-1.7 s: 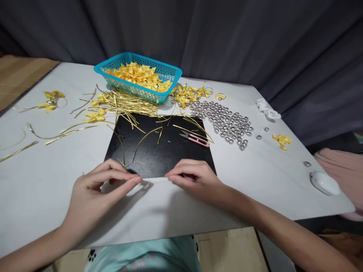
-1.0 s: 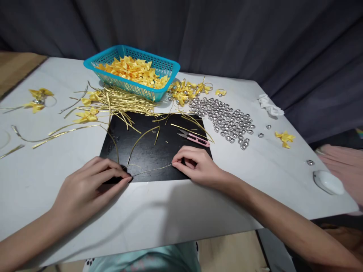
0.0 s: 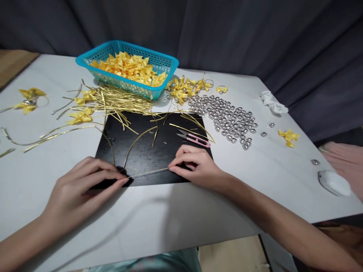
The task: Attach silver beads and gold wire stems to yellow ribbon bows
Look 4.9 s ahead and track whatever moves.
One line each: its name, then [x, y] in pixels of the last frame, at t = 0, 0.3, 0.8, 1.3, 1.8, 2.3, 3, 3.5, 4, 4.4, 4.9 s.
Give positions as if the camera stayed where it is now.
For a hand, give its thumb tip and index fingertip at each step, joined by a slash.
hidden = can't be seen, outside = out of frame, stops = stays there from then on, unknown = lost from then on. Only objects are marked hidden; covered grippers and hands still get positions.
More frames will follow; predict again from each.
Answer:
thin gold wire: [142, 175] [142, 174] [166, 168] [170, 163] [168, 161] [166, 169] [168, 167] [168, 168] [167, 164] stops
left hand: [121, 179]/[127, 180] [120, 179]/[125, 182] [169, 173]/[169, 172] [168, 167]/[172, 169] [168, 165]/[171, 167] [169, 169]/[170, 172] [167, 170]/[170, 175] [166, 169]/[171, 175] [167, 169]/[170, 171] [165, 166]/[170, 171] [168, 164]/[172, 165]
right hand: [171, 167]/[169, 170] [172, 164]/[171, 168] [171, 165]/[169, 166] [175, 162]/[171, 165] [175, 163]/[172, 165] [175, 162]/[170, 162] [173, 162]/[170, 165] [167, 171]/[168, 172] [175, 161]/[168, 166] [173, 168]/[169, 177] [172, 166]/[167, 170]

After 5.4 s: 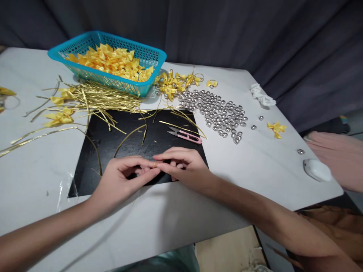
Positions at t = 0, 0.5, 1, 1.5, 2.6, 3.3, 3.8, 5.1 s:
left hand: [158, 170]/[158, 173] [156, 165]/[155, 170] [156, 164]/[156, 168] [155, 167]/[160, 167] [156, 170]/[157, 175] [155, 167]/[155, 172] [157, 164]/[154, 168] [157, 165]/[157, 164]
right hand: [156, 165]/[152, 163] [154, 165]/[157, 165] [157, 164]/[158, 161] [161, 162]/[159, 166] [155, 169]/[155, 171] [156, 165]/[161, 165] stops

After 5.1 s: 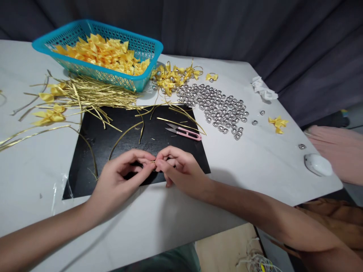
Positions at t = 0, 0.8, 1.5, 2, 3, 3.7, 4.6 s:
left hand: [155, 164]/[155, 163] [152, 163]/[155, 163] [155, 161]/[156, 168] [156, 162]/[153, 173] [156, 163]/[154, 175] [157, 162]/[156, 171] [157, 163]/[155, 174]
right hand: [154, 164]/[158, 165] [156, 161]/[159, 164] [159, 157]/[160, 162] [158, 160]/[161, 165] [159, 163]/[161, 166] [159, 165]/[162, 169] [162, 162]/[161, 167]

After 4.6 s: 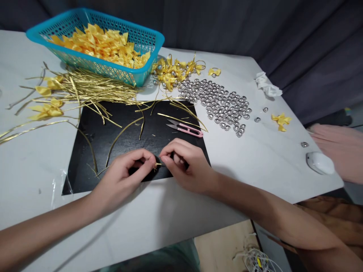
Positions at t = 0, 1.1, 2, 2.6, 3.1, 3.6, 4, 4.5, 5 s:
left hand: [158, 160]/[156, 170] [156, 156]/[155, 167] [161, 163]/[158, 160] [160, 163]/[157, 162] [162, 165]/[159, 162] [163, 164]/[162, 168] stops
right hand: [163, 158]/[162, 163] [158, 162]/[160, 166] [166, 156]/[171, 162] [167, 158]/[167, 157] [167, 161]/[167, 166] [164, 160]/[165, 164] [167, 160]/[165, 163] [165, 160]/[158, 160] [168, 161]/[161, 163]

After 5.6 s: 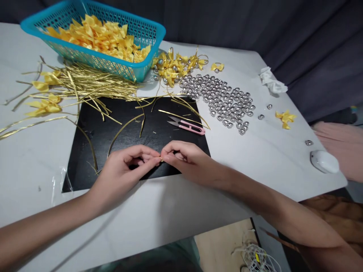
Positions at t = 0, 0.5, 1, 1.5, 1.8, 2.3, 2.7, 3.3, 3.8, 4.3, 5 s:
left hand: [161, 159]/[160, 162] [159, 157]/[157, 165] [160, 155]/[158, 164] [162, 160]/[163, 163] [162, 160]/[162, 161] [161, 161]/[161, 161] [161, 160]/[161, 159] [160, 161]/[159, 161] [160, 165]/[161, 167] [160, 166]/[163, 164] [163, 164]/[161, 174]
right hand: [161, 156]/[164, 162] [163, 161]/[162, 163] [162, 157]/[161, 163] [167, 156]/[171, 163] [173, 152]/[176, 159] [178, 149]/[179, 156] [180, 149]/[183, 157] [166, 162]/[162, 162] [181, 156]/[181, 163] [182, 151]/[183, 160] [177, 159]/[176, 168]

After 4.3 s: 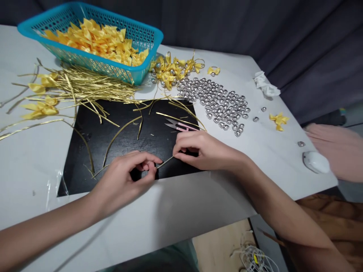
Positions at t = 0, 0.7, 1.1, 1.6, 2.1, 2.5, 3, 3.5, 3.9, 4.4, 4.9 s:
thin gold wire: [162, 164] [165, 164] [165, 163] [163, 158] [161, 155] [155, 147] [160, 153] [159, 153] [160, 154] stops
pink thread snips: [184, 127] [184, 127] [184, 127] [187, 130] [190, 133] [166, 154] [160, 160] [159, 158] [160, 159] [160, 160] [161, 162]
left hand: [158, 168]/[161, 166] [161, 166]/[159, 176] [158, 167]/[154, 177] [159, 158]/[153, 169] [157, 154]/[153, 166] [150, 149]/[145, 163] [153, 151]/[148, 166] [157, 155]/[151, 166] stops
right hand: [180, 153]/[180, 162] [175, 162]/[174, 170] [176, 140]/[173, 129] [183, 126]/[182, 128] [186, 120]/[186, 135] [165, 157]/[172, 179] [157, 161]/[166, 183] [156, 155]/[166, 178] stops

